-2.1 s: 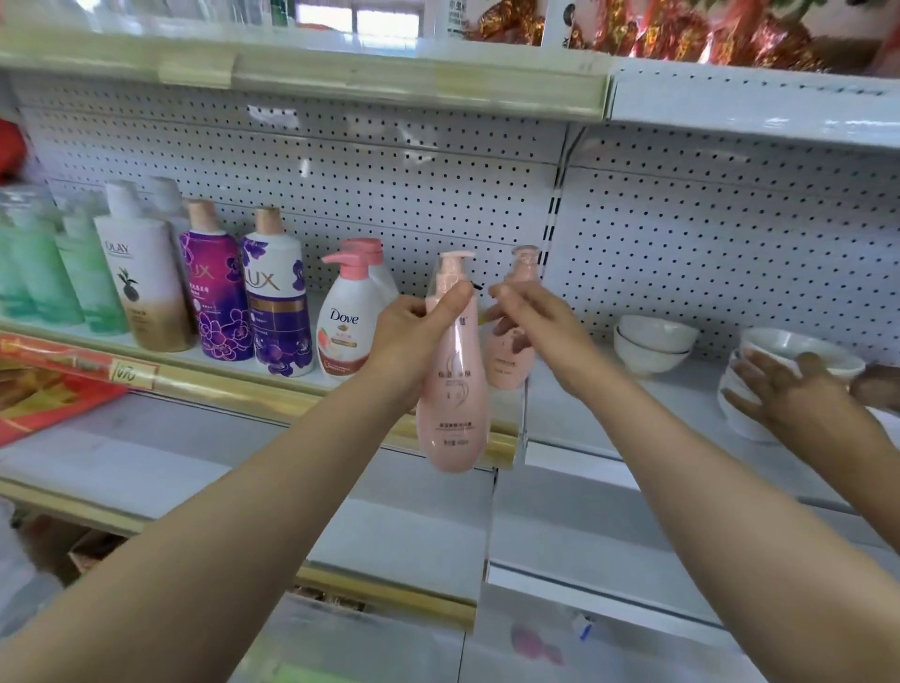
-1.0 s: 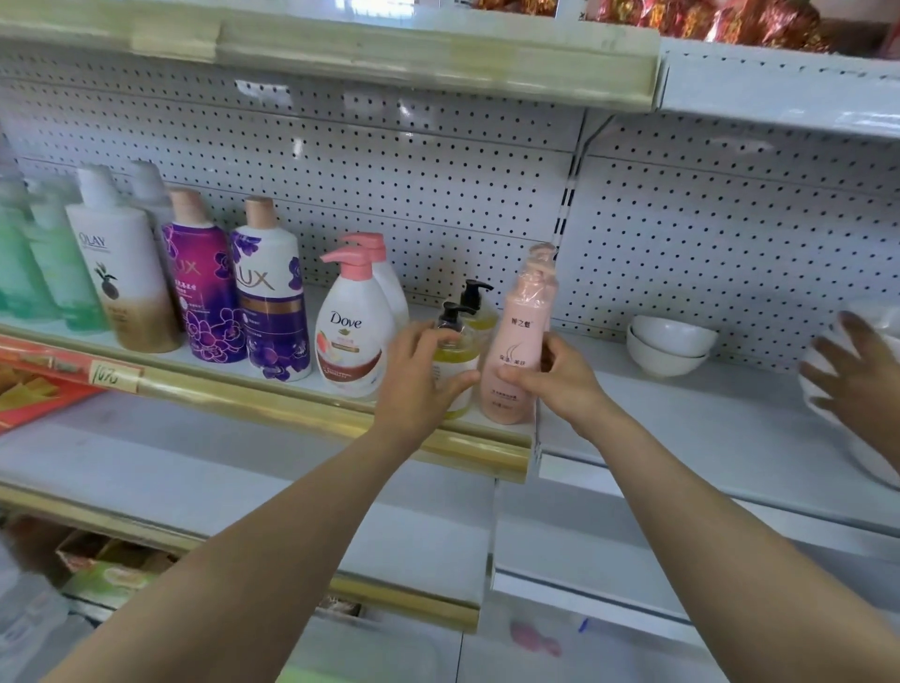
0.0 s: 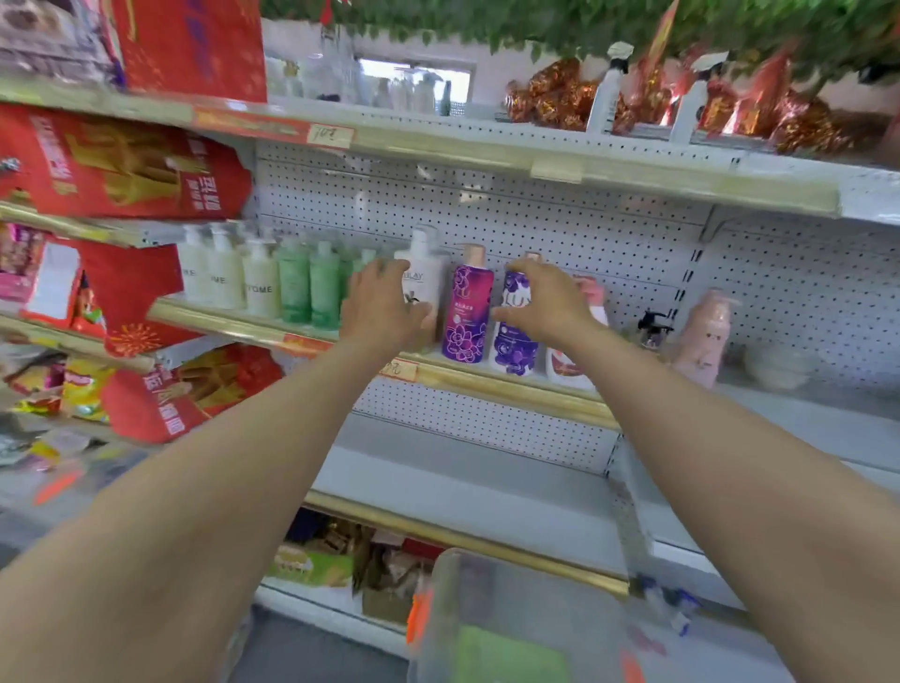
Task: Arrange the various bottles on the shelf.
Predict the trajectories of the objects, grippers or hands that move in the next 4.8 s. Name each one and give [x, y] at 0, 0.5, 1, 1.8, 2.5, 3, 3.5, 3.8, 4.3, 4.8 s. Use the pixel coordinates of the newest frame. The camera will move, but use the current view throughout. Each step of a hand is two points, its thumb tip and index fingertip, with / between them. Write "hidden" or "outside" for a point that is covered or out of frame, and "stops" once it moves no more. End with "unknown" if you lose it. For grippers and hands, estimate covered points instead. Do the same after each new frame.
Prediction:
cream ZYOME pump bottle: [225, 273] [225, 273] [225, 273] [202, 266] [213, 269] [217, 268] [212, 267] [214, 267] [209, 266] [205, 265]
cream ZYOME pump bottle: [262, 282] [262, 282] [262, 282] [250, 280] [256, 283] [251, 281] [242, 278] stops
left hand: [428, 301]/[403, 260] [262, 273]/[233, 240] [217, 220]/[200, 202] [213, 260]/[231, 222] [217, 271]/[242, 231] [222, 263]/[243, 229] [194, 262]/[213, 233] [202, 259]/[209, 234] [203, 261]/[207, 232] [225, 261]/[240, 221]
right hand: [490, 314]/[507, 269] [310, 277]/[336, 242] [252, 219]/[283, 198] [237, 262]/[254, 231] [244, 273]/[263, 244] [244, 270]/[263, 250] [210, 257]/[235, 230] [213, 257]/[235, 229] [212, 256]/[232, 228] [233, 254]/[260, 233]

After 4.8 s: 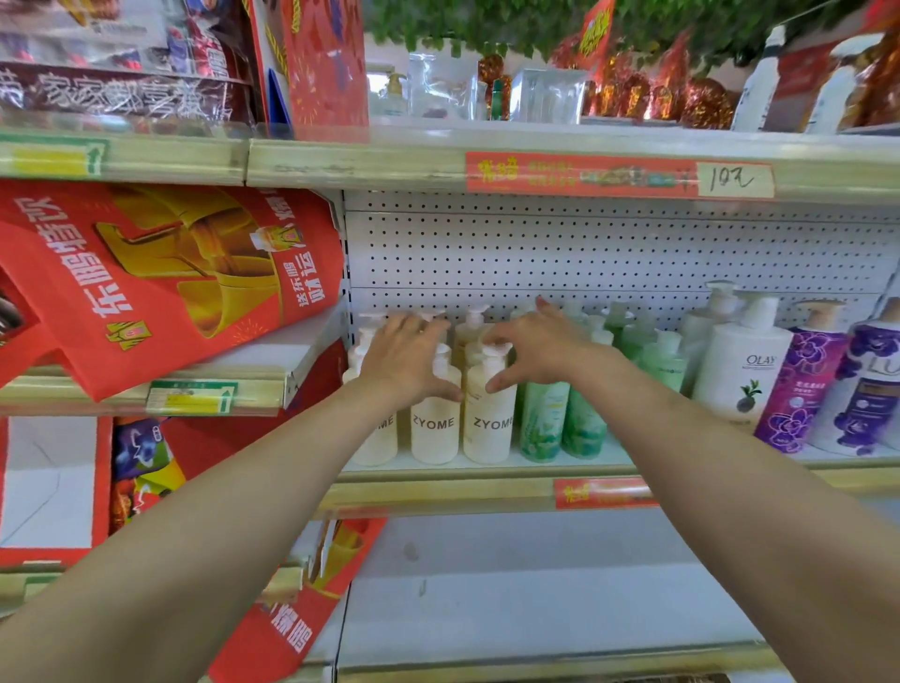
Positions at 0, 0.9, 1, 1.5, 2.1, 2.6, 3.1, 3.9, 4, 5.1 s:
translucent green bottle: [588, 406] [588, 406] [588, 406] [588, 406] [588, 406] [588, 406] [588, 406] [592, 399] [594, 399] [613, 400]
translucent green bottle: [660, 369] [660, 369] [660, 369] [660, 369] [660, 369] [660, 369] [660, 369] [660, 369] [660, 369] [662, 395]
left hand: [465, 397]/[446, 322] [448, 405]/[447, 368] [448, 406]/[446, 367] [445, 406]/[453, 347] [470, 385]/[454, 335] [443, 411]/[446, 336] [453, 407]/[447, 334] [580, 382]/[552, 326] [580, 382]/[552, 327] [650, 378]/[622, 322]
right hand: [482, 384]/[483, 335] [490, 397]/[488, 341] [488, 398]/[487, 340] [489, 393]/[490, 341] [540, 353]/[542, 309] [494, 402]/[476, 349] [493, 403]/[471, 349] [593, 386]/[577, 339] [597, 384]/[579, 342] [657, 382]/[634, 338]

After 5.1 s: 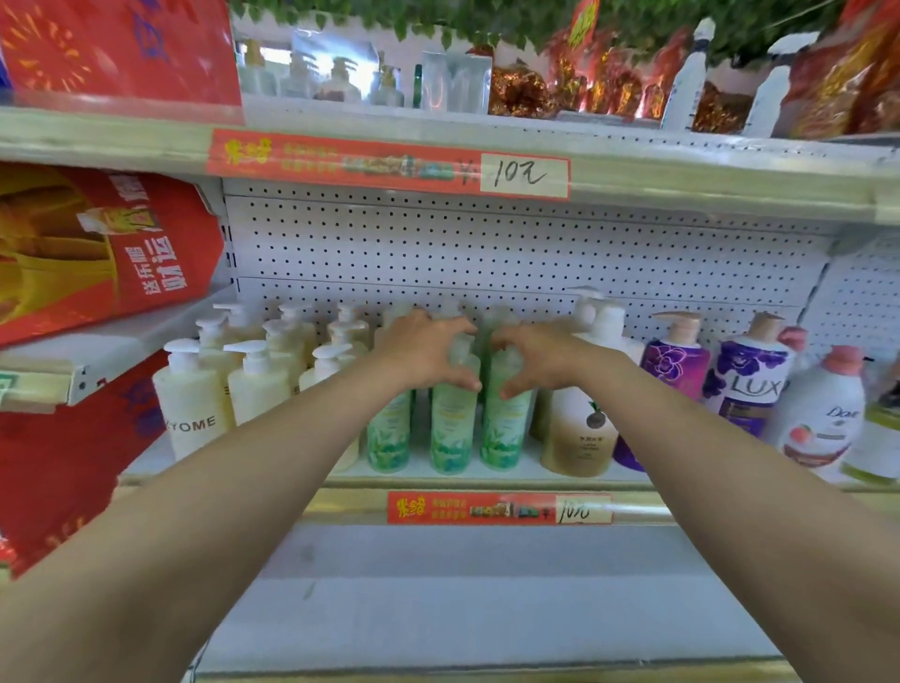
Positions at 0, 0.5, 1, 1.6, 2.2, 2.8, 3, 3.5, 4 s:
translucent green bottle: [506, 408] [507, 414] [508, 414] [537, 413] [544, 416] [538, 412] stops
left hand: [483, 389]/[474, 328] [476, 400]/[471, 342] [476, 403]/[474, 348] [545, 386]/[531, 318] [546, 403]/[537, 361] stops
right hand: [498, 394]/[490, 344] [506, 393]/[497, 352] [508, 394]/[499, 351] [548, 322]/[555, 257] [596, 389]/[600, 298] [599, 383]/[603, 297] stops

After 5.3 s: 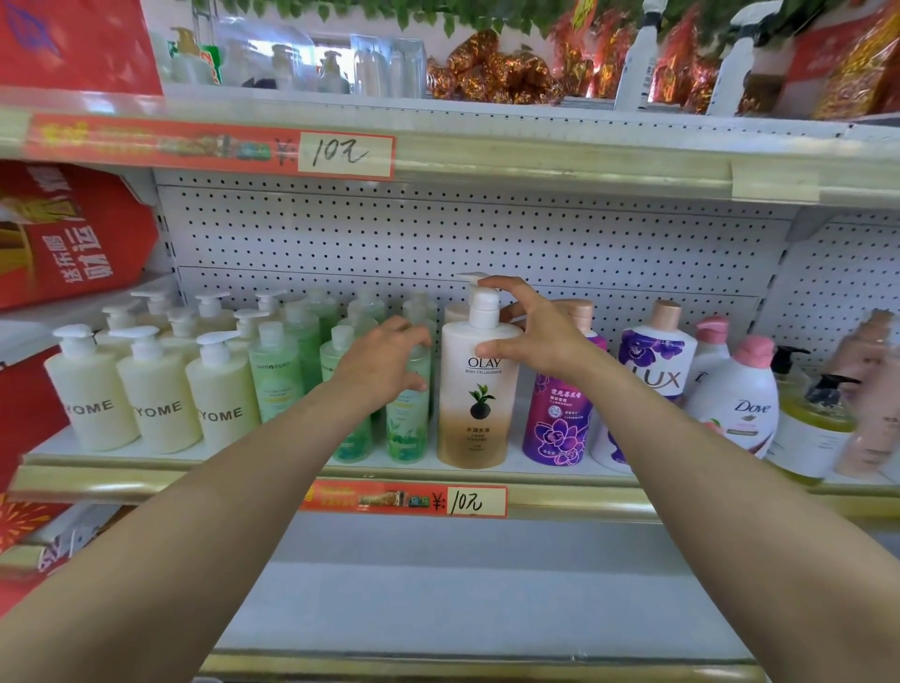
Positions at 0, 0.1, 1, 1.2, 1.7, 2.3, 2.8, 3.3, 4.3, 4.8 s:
magenta Lux pump bottle: [562, 393] [562, 393] [563, 392] [562, 391] [564, 392] [554, 395] [553, 396] [563, 394] [571, 397] [584, 400]
left hand: [425, 386]/[426, 345] [424, 385]/[426, 345] [508, 363]/[509, 301] [502, 374]/[495, 322] [499, 367]/[493, 326] [496, 363]/[494, 323] [522, 361]/[495, 325] [524, 350]/[507, 331] [523, 351]/[508, 333] [613, 361]/[605, 296]
right hand: [476, 354]/[480, 286] [477, 355]/[477, 287] [553, 362]/[590, 292] [561, 366]/[579, 303] [566, 361]/[578, 304] [557, 363]/[566, 303] [553, 362]/[569, 303] [560, 358]/[568, 301] [563, 359]/[572, 298] [650, 343]/[688, 289]

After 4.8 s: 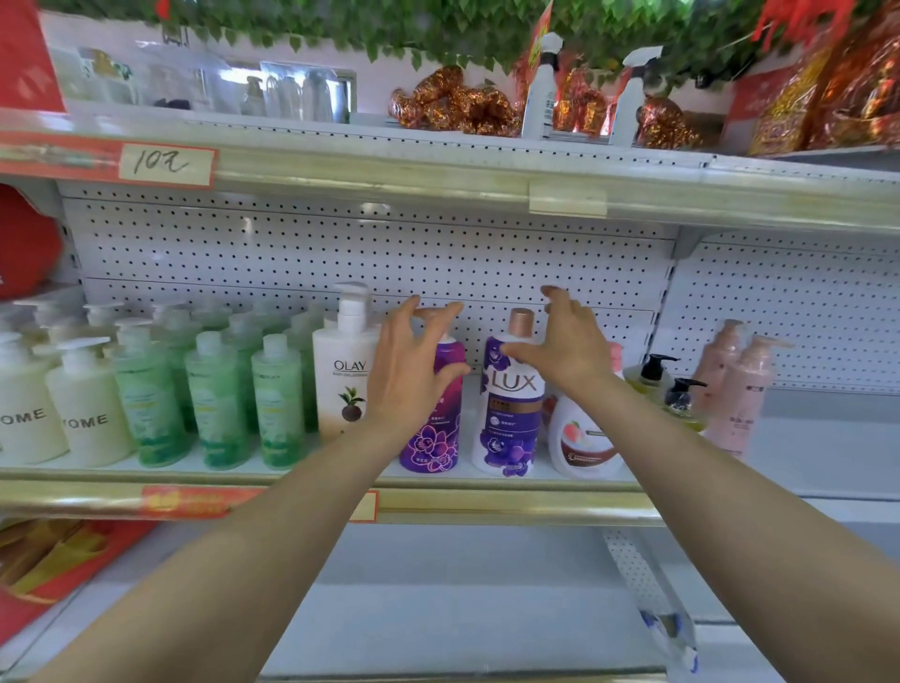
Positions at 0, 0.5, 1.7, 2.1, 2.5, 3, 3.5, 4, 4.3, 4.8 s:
yellow bottle with black pump: [679, 411] [679, 411] [679, 411] [679, 411] [679, 411] [679, 411] [679, 411] [679, 411] [679, 411] [683, 437]
left hand: [463, 363]/[453, 302] [457, 375]/[448, 328] [526, 383]/[527, 333] [523, 382]/[526, 334] [523, 381]/[525, 334] [523, 381]/[526, 335] [524, 383]/[527, 333] [527, 385]/[527, 335] [527, 385]/[527, 336] [619, 415]/[614, 351]
right hand: [502, 347]/[542, 297] [510, 362]/[517, 330] [586, 387]/[601, 359] [583, 383]/[592, 360] [580, 382]/[590, 362] [577, 382]/[581, 358] [581, 380]/[589, 356] [581, 384]/[579, 353] [583, 380]/[587, 353] [656, 407]/[654, 363]

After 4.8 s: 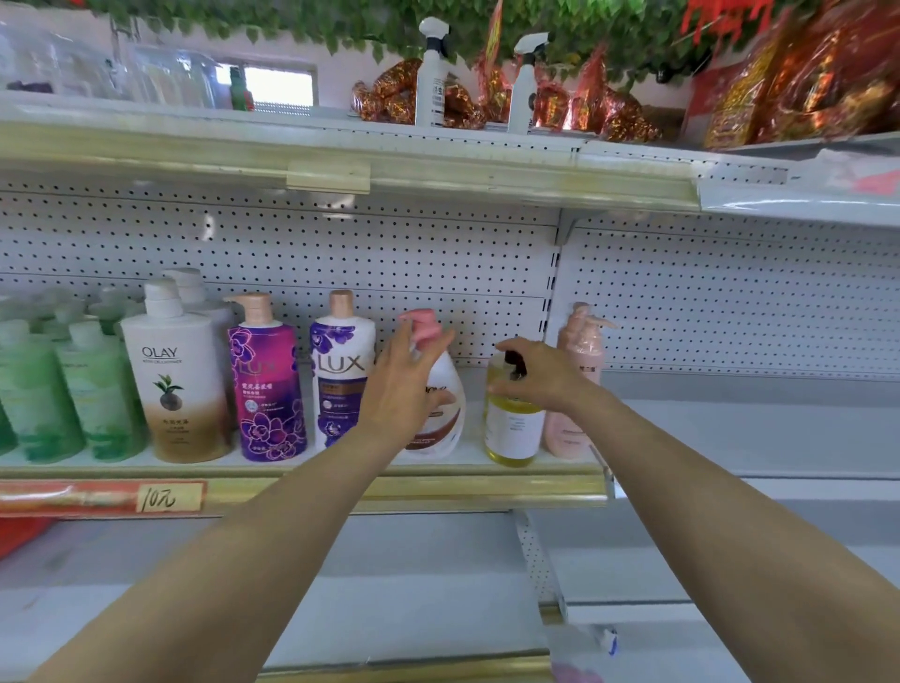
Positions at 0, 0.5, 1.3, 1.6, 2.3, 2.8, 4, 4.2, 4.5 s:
left hand: [451, 398]/[446, 334] [442, 411]/[443, 350] [437, 410]/[443, 351] [439, 410]/[444, 351] [436, 409]/[443, 352] [438, 410]/[443, 352] [441, 414]/[442, 348] [490, 412]/[475, 353] [521, 421]/[527, 372]
right hand: [486, 389]/[497, 346] [504, 425]/[499, 358] [480, 410]/[506, 346] [481, 409]/[501, 366] [481, 408]/[502, 360] [482, 406]/[500, 361] [479, 405]/[510, 340] [516, 358]/[549, 315] [573, 365]/[607, 322]

